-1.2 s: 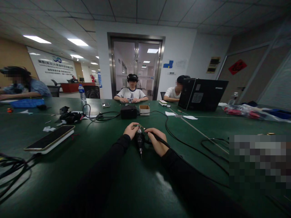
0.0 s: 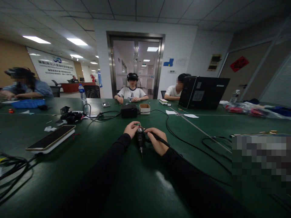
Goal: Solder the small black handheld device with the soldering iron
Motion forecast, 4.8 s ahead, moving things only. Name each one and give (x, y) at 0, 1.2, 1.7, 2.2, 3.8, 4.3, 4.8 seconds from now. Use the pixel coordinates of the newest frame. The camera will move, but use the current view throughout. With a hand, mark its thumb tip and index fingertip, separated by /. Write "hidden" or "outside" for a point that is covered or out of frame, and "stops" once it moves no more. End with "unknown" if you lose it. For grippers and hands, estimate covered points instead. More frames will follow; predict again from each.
small black handheld device with metal tip: (141, 139) (141, 138) (141, 139) (140, 139) (105, 152) (92, 160) (76, 170)
left hand: (139, 126)/(140, 123) (139, 127)/(140, 123) (138, 127)/(140, 123) (137, 128)/(139, 126) (110, 156)/(112, 138) unknown

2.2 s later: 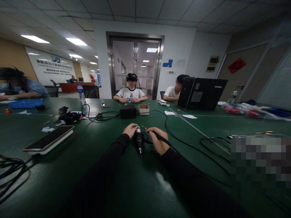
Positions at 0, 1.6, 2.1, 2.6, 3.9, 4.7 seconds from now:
small black handheld device with metal tip: (139, 140) (104, 153) (91, 161) (74, 171) (142, 140) (141, 140)
left hand: (136, 129)/(138, 126) (108, 157)/(111, 139) unknown

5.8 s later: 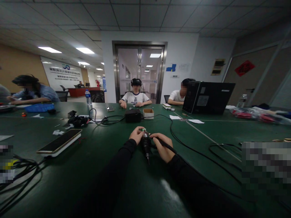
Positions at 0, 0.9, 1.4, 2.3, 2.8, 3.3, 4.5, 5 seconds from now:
small black handheld device with metal tip: (146, 145) (147, 144) (147, 145) (146, 145) (147, 144) (146, 145) (111, 155) hidden
left hand: (143, 133)/(144, 129) (143, 133)/(144, 129) (143, 133)/(144, 129) (144, 133)/(144, 129) (144, 133)/(144, 129) (144, 133)/(144, 129) (114, 158)/(118, 141) unknown

